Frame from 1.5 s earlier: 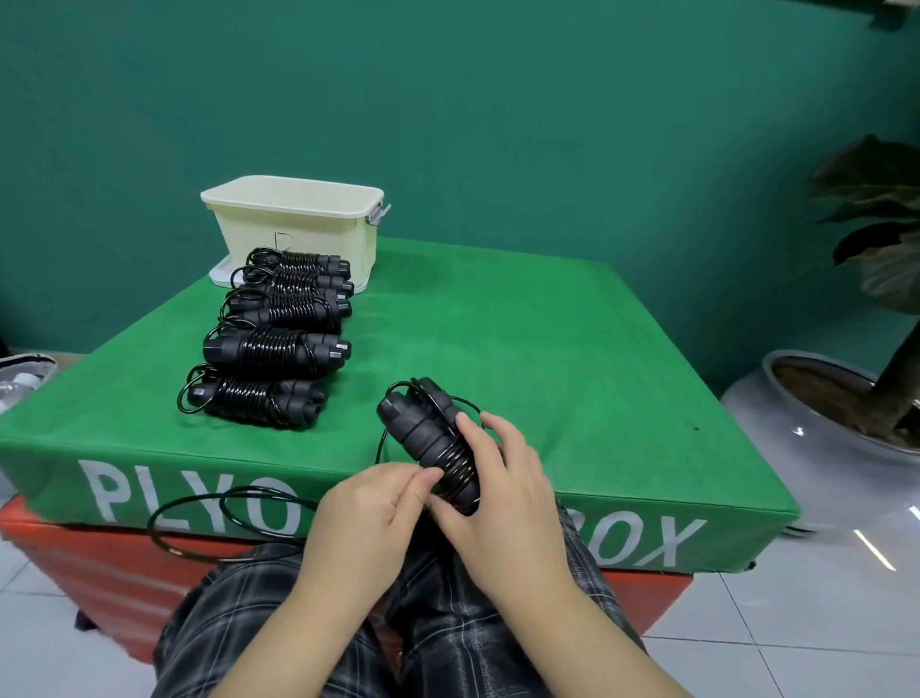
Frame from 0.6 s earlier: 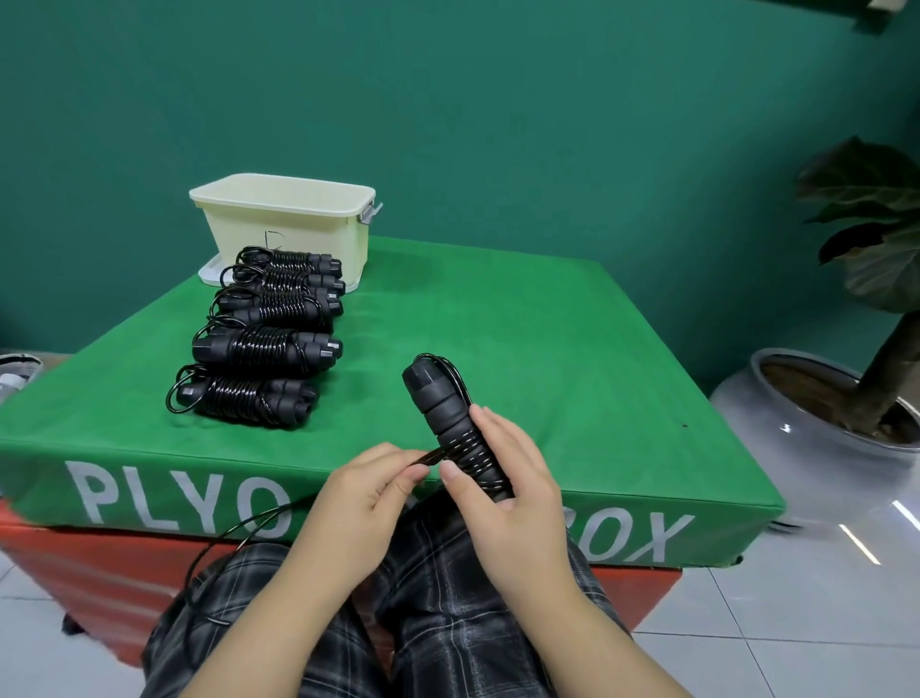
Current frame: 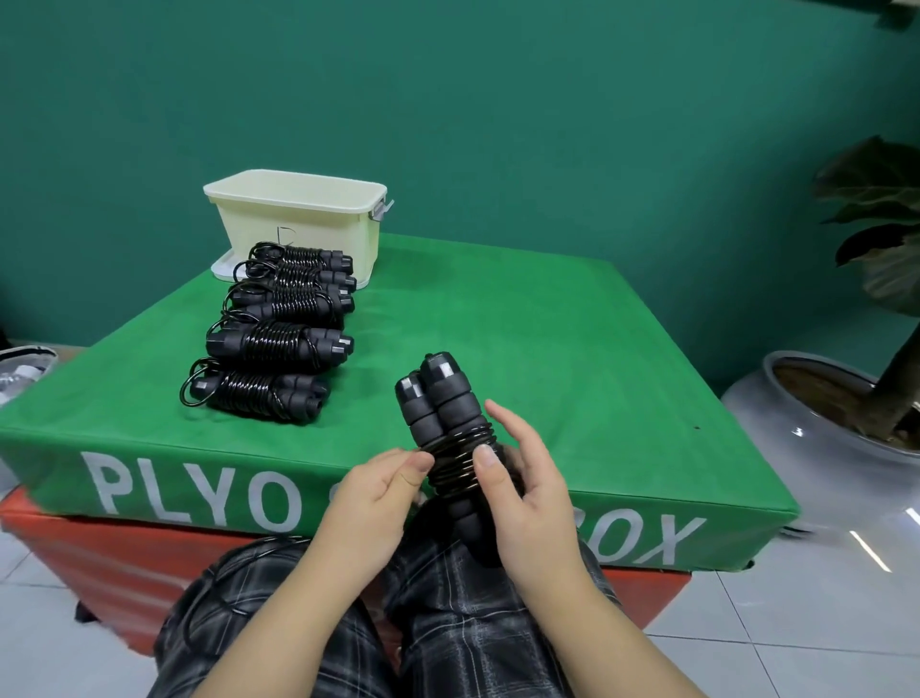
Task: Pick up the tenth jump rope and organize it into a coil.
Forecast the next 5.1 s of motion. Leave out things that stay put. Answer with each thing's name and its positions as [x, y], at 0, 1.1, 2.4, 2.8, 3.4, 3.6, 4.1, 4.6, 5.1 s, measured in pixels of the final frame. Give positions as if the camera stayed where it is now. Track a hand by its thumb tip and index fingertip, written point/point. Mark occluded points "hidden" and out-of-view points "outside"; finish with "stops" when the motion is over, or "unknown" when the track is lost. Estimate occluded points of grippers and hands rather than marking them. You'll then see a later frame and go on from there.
black jump rope: [457, 450] [468, 435] [474, 427] [457, 441] [451, 439] [460, 435] [482, 429] [455, 454] [457, 443]
left hand: [431, 440]/[427, 502] [428, 444]/[440, 435] [428, 450]/[452, 435] [425, 444]/[427, 426] [420, 456]/[430, 447] [436, 467]/[447, 452] [412, 451]/[420, 441] [420, 434]/[452, 427] [425, 464]/[433, 445]
right hand: [474, 454]/[474, 405] [466, 462]/[483, 406] [449, 469]/[495, 393] [458, 476]/[463, 425] [484, 447]/[473, 400] [433, 471]/[495, 397] [462, 463]/[491, 408] [451, 474]/[455, 431] [487, 450]/[482, 396]

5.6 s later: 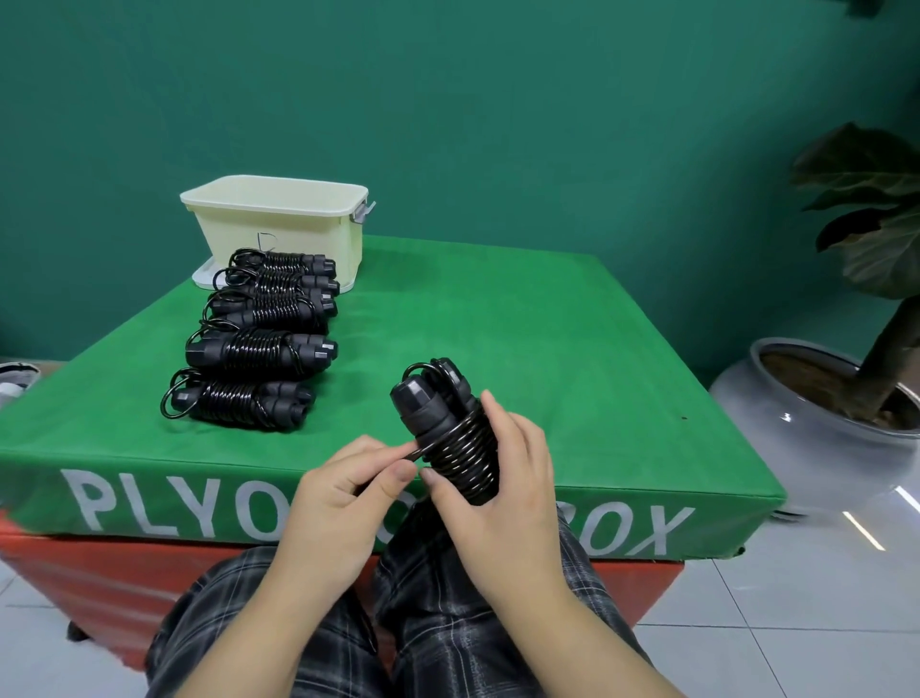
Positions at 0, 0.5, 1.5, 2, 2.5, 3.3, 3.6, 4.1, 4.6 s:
black jump rope: [454, 439] [454, 440] [462, 434] [429, 455] [429, 445] [463, 438] [458, 438] [429, 467] [425, 460]
left hand: [421, 459]/[431, 435] [404, 458]/[393, 437] [417, 448]/[411, 447] [396, 468]/[424, 430] [408, 447]/[417, 454] [413, 460]/[431, 428] [378, 442]/[385, 431] [388, 461]/[409, 427] [385, 444]/[401, 434]
right hand: [425, 473]/[480, 390] [430, 475]/[464, 402] [448, 466]/[471, 388] [436, 474]/[444, 404] [451, 455]/[456, 399] [428, 474]/[475, 406] [425, 478]/[468, 412] [428, 488]/[440, 426] [467, 443]/[455, 399]

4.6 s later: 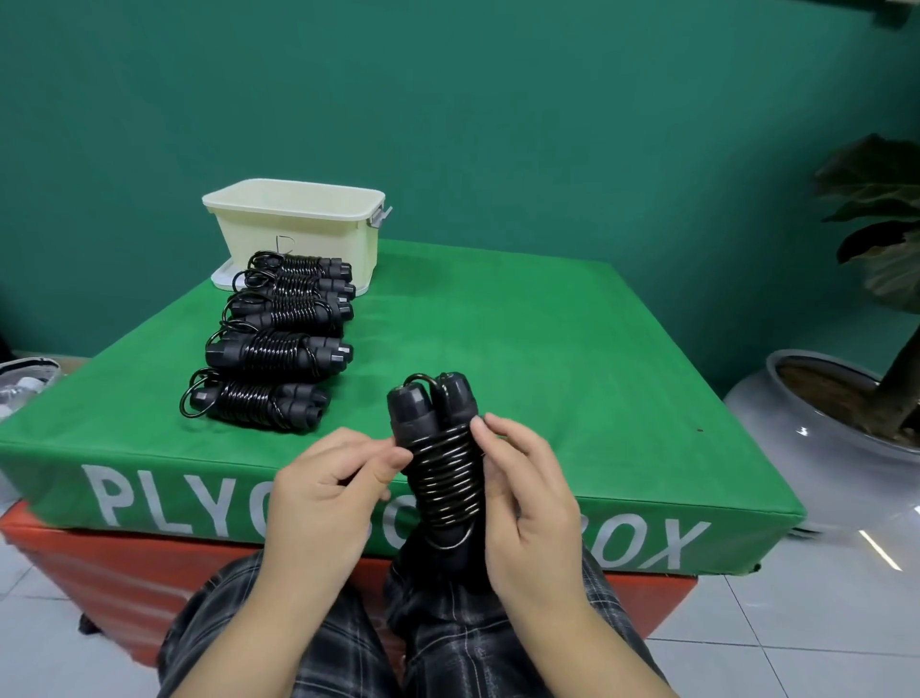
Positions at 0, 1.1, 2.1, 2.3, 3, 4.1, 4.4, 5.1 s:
black jump rope: [443, 468] [441, 475] [466, 451] [481, 454] [550, 475] [557, 494] [569, 514] [591, 495]
left hand: [404, 450]/[420, 441] [396, 451]/[424, 421] [429, 424]/[429, 429] [463, 407]/[430, 400] [562, 397]/[540, 398] [603, 441]/[574, 432] [608, 462]/[575, 452] [607, 463]/[578, 448]
right hand: [486, 452]/[474, 407] [430, 510]/[446, 430] [440, 485]/[472, 385] [461, 478]/[491, 398] [590, 426]/[549, 419] [654, 444]/[630, 461] [686, 439]/[637, 492] [627, 462]/[648, 408]

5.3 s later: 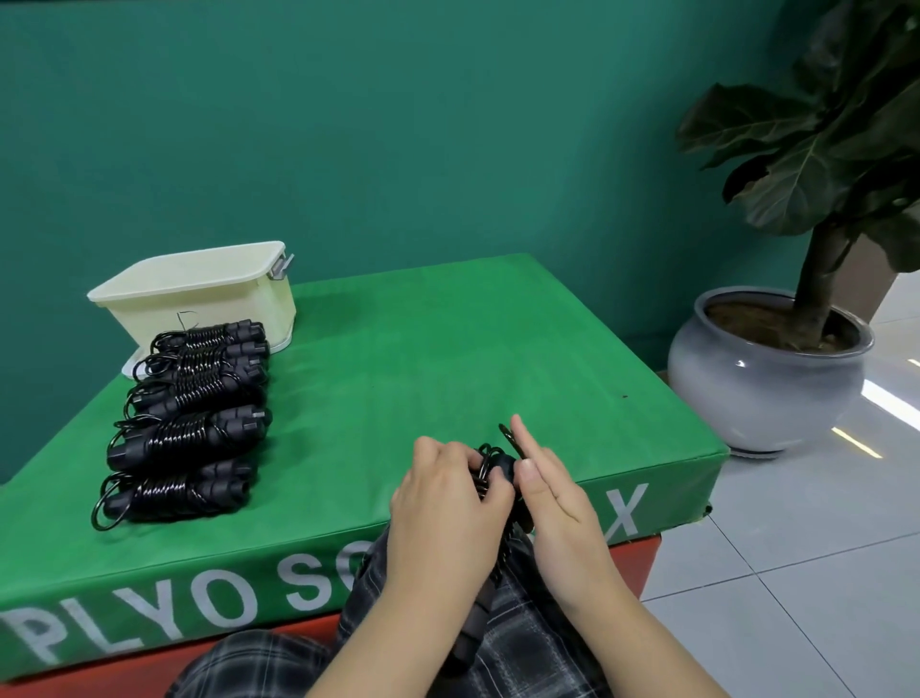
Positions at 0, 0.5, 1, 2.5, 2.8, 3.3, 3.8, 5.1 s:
black jump rope: [496, 533] [497, 558] [509, 561] [475, 475] [463, 485] [466, 425] [477, 460] [441, 438]
left hand: [502, 456]/[484, 455] [508, 476]/[493, 505] [499, 466]/[484, 473] [461, 451]/[452, 456] [450, 460]/[447, 463] [463, 444]/[473, 415] [466, 420]/[459, 406] [417, 396]/[422, 396]
right hand: [518, 458]/[511, 413] [512, 469]/[510, 429] [520, 478]/[518, 454] [480, 442]/[478, 436] [469, 462]/[454, 444] [502, 412]/[487, 399] [504, 428]/[482, 415] [409, 445]/[454, 374]

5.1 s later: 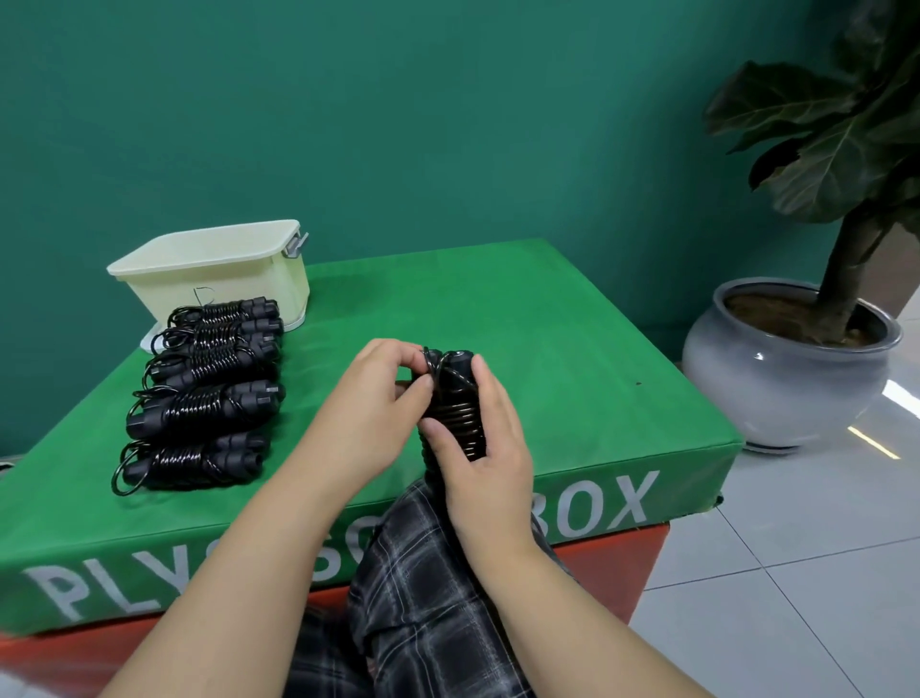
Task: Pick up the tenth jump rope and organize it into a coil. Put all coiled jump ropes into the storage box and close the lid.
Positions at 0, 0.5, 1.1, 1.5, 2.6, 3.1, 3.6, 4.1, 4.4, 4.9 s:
black jump rope: [453, 414] [457, 413] [455, 413] [438, 404] [391, 420] [392, 425] [356, 355] [229, 316] stops
left hand: [429, 372]/[435, 372] [433, 374]/[428, 388] [439, 370]/[424, 393] [411, 402]/[391, 420] [354, 407]/[340, 455] [345, 434]/[355, 424] [331, 400]/[345, 314] [246, 335]/[204, 304] stops
right hand: [421, 420]/[467, 350] [444, 412]/[457, 368] [412, 430]/[462, 348] [392, 433]/[447, 373] [363, 460]/[430, 414] [389, 466]/[417, 425] [356, 390]/[374, 324] [303, 289]/[320, 248] [292, 258]/[294, 228] [297, 257]/[242, 248]

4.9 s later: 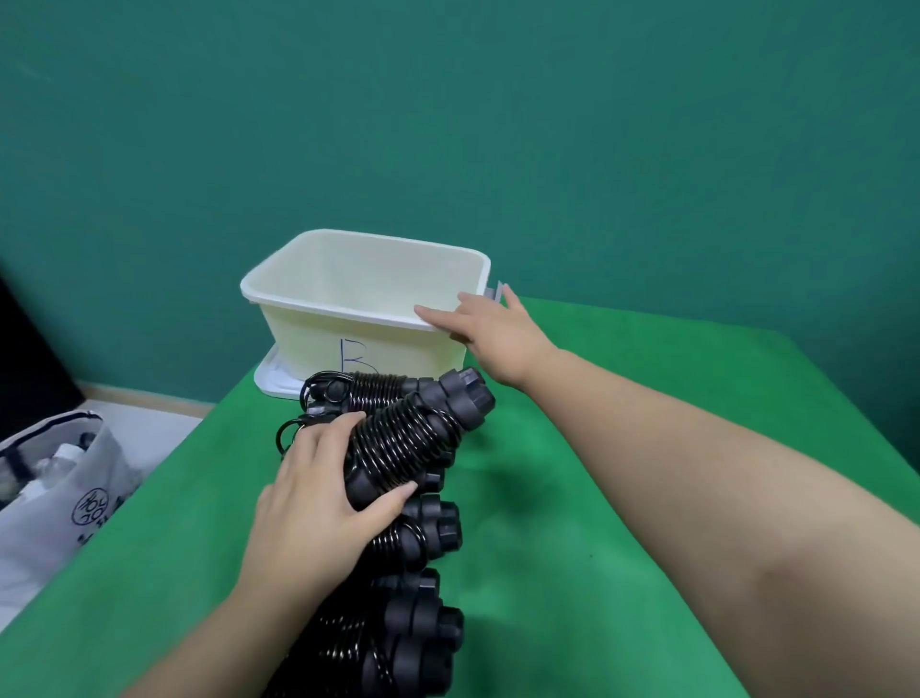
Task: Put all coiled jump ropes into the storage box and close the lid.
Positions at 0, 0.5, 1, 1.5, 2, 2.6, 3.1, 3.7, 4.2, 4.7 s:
black jump rope: [398, 445] [397, 444] [417, 461] [491, 499] [593, 497] [512, 472] [591, 535] [646, 597] [571, 571] [567, 570]
cream plastic storage box: [369, 305] [498, 329] [718, 402] outside outside [642, 533] [705, 577] [757, 587] stops
pale gray box lid: [280, 374] [395, 363] [580, 426] [850, 584] [916, 645] outside stops
left hand: [409, 484]/[365, 410] [410, 486]/[364, 414] [433, 497]/[387, 412] [512, 549]/[464, 437] [616, 560]/[565, 420] [517, 543]/[461, 402] [590, 590]/[576, 443] [630, 637]/[600, 460] [560, 550]/[560, 438] outside/[428, 575]
right hand: [488, 326]/[419, 297] [568, 350]/[511, 324] [735, 449]/[695, 403] outside outside outside outside [607, 642]/[619, 560] [562, 588]/[574, 576] [571, 583]/[597, 574]

